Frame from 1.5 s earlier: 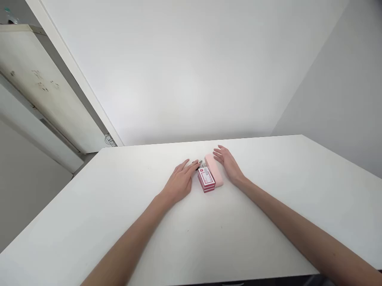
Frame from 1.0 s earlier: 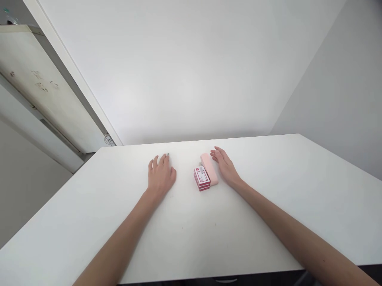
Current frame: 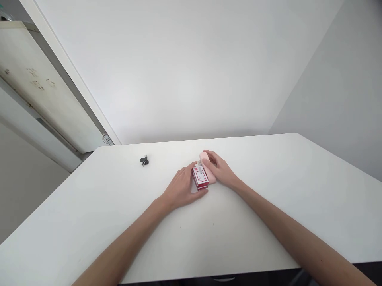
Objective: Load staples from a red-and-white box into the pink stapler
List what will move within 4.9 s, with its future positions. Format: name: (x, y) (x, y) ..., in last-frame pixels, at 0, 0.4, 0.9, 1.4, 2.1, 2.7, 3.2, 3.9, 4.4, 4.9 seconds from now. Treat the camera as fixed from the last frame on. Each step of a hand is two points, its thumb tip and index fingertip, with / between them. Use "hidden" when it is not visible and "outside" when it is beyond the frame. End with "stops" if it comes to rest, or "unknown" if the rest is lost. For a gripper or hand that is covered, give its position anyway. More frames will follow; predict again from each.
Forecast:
red-and-white staple box: (201, 187) (196, 176) (190, 167) (193, 164) (204, 162) (206, 161) (205, 161) (199, 164) (189, 163) (190, 162)
red-and-white staple box: (200, 174) (193, 167) (182, 164) (182, 166) (179, 167) (180, 167) (166, 173) (137, 184) stops
red-and-white staple box: (201, 183) (195, 173) (187, 166) (188, 164) (183, 167) (174, 170) (166, 171) (151, 173) stops
left hand: (207, 191)/(200, 163) (202, 179)/(191, 159) (195, 169)/(178, 154) (194, 168)/(186, 153) (187, 171)/(184, 158) (186, 174)/(179, 156) (170, 171)/(173, 162) (176, 163)/(180, 158) (187, 163)/(189, 158) (190, 163)/(189, 159)
right hand: (204, 159)/(203, 152) (205, 159)/(204, 153) (205, 159)/(204, 152) (196, 176)/(193, 157) (201, 168)/(199, 155) (203, 166)/(201, 155) (202, 167)/(201, 155) (200, 169)/(201, 160) (199, 170)/(201, 160) (201, 167)/(201, 162)

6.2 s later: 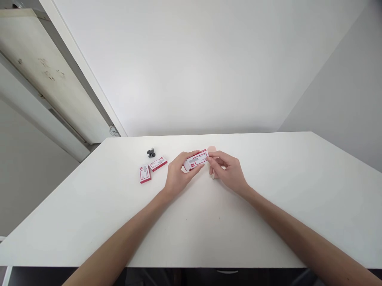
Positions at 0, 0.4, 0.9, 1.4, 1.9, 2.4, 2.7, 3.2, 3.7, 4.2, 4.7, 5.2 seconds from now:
red-and-white staple box: (196, 160) (200, 157) (208, 154) (205, 160) (172, 161) (170, 162) (170, 162) (170, 162) (170, 162) (170, 162) (170, 162) (157, 162)
red-and-white staple box: (145, 173) (145, 173) (145, 173) (145, 173) (145, 173) (145, 173) (145, 173) (145, 173) (145, 173) (145, 175) (142, 172) (184, 153)
red-and-white staple box: (158, 164) (158, 164) (158, 164) (158, 164) (160, 161) (162, 160) (162, 149) (188, 160) (150, 170) stops
left hand: (203, 165)/(200, 154) (200, 160)/(196, 150) (200, 161)/(204, 153) (205, 166)/(204, 156) (165, 154)/(169, 150) (162, 165)/(166, 154) (162, 153)/(165, 141) (189, 161)/(193, 154) (179, 157)/(172, 146) (147, 179)/(141, 171) (148, 172)/(143, 163) (177, 149)/(179, 151)
right hand: (209, 160)/(205, 160) (212, 156)/(209, 157) (221, 149)/(221, 143) (215, 155)/(208, 153) (215, 160)/(209, 158) stops

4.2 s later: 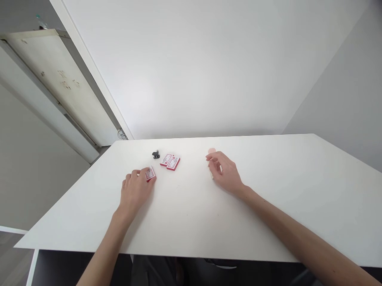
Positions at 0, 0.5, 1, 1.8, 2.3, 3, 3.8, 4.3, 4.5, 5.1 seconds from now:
pink stapler: (213, 159) (213, 159) (213, 159) (213, 157) (204, 167) (208, 167) (205, 176) (207, 174) (211, 165) (212, 159)
red-and-white staple box: (167, 160) (167, 160) (158, 161) (150, 162) (154, 162) stops
red-and-white staple box: (150, 173) (148, 171) (185, 153) (172, 167) (165, 173) stops
left hand: (152, 177)/(147, 170) (153, 171)/(149, 163) (179, 151)/(181, 152) (169, 170)/(172, 159) (201, 173)/(198, 175) (203, 178)/(202, 172) (200, 178)/(201, 181) (191, 160)/(190, 165) (188, 157)/(186, 164) (191, 160)/(191, 164)
right hand: (212, 163)/(207, 162) (212, 163)/(207, 161) (212, 162)/(207, 160) (215, 163)/(212, 149) (202, 170)/(199, 166) (208, 158)/(202, 156) (206, 168)/(201, 166) (207, 161)/(202, 158) (209, 157)/(208, 154) (211, 157)/(207, 149)

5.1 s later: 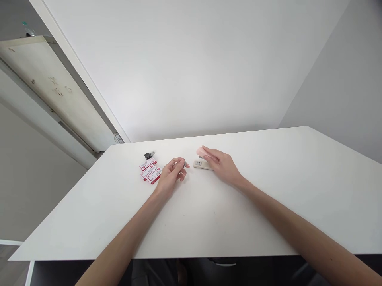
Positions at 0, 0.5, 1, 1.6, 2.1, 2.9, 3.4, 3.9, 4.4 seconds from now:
pink stapler: (205, 159) (189, 157) (188, 159) (167, 155) (158, 152) (160, 154) stops
red-and-white staple box: (155, 176) (155, 176) (155, 176) (155, 176) (155, 176) (155, 176) (155, 176) (174, 188) (177, 180)
small silver strip of staples: (186, 164) (192, 167) (202, 161) (203, 160) (203, 159) (196, 162) hidden hidden hidden
left hand: (185, 160)/(186, 165) (191, 164)/(188, 163) (188, 168)/(187, 161) (175, 167)/(173, 154) (175, 169)/(170, 158) (174, 170)/(169, 160) (182, 169)/(176, 165) (180, 167)/(180, 177) (185, 178)/(177, 182)
right hand: (205, 157)/(201, 149) (195, 171)/(191, 158) (203, 157)/(200, 160) (203, 156)/(202, 159) (203, 155)/(202, 158) (203, 159)/(202, 162) (199, 174)/(193, 166) (200, 173)/(197, 175) (202, 169)/(196, 173)

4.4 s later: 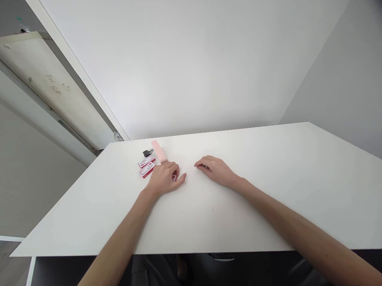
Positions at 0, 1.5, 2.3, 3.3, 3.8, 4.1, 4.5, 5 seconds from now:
red-and-white staple box: (175, 176) (177, 185) (171, 178) (187, 163) (195, 165) (196, 166) (195, 165) (191, 160)
small silver strip of staples: hidden hidden (192, 194) (200, 171) (202, 169) (202, 170) (203, 170) (207, 156)
left hand: (184, 175)/(176, 178) (185, 156)/(192, 166) (170, 160)/(173, 161) (186, 158)/(181, 155) (190, 161)/(196, 154) (194, 164)/(200, 156) (192, 163)/(196, 158) (186, 162)/(187, 154)
right hand: (200, 166)/(194, 169) (191, 186)/(182, 178) (190, 195)/(175, 179) (197, 166)/(193, 154) (200, 163)/(195, 156) (200, 164)/(194, 158) (200, 163)/(195, 156) (208, 151)/(208, 143)

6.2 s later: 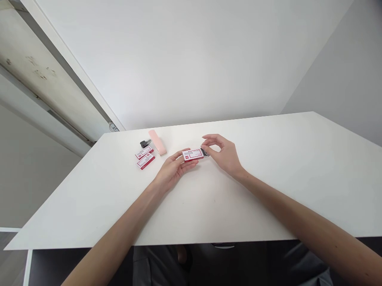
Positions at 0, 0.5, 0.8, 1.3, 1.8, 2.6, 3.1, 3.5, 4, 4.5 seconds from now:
red-and-white staple box: (193, 155) (191, 152) (190, 152) (189, 157) (192, 170) (154, 172) (149, 163) stops
left hand: (189, 155)/(191, 150) (184, 151)/(189, 148) (181, 147)/(192, 148) (184, 148)/(188, 150) (192, 161)/(189, 154) (133, 162)/(126, 151) (151, 167)/(145, 160) (125, 158)/(122, 157) (125, 164)/(123, 157) (124, 161)/(121, 154)
right hand: (203, 146)/(203, 139) (202, 144)/(199, 148) (200, 146)/(198, 149) (198, 149)/(195, 150) (197, 153)/(197, 161) (197, 154)/(197, 161) (198, 155)/(197, 161) (199, 154)/(198, 160) (204, 149)/(203, 153) (204, 150)/(205, 151)

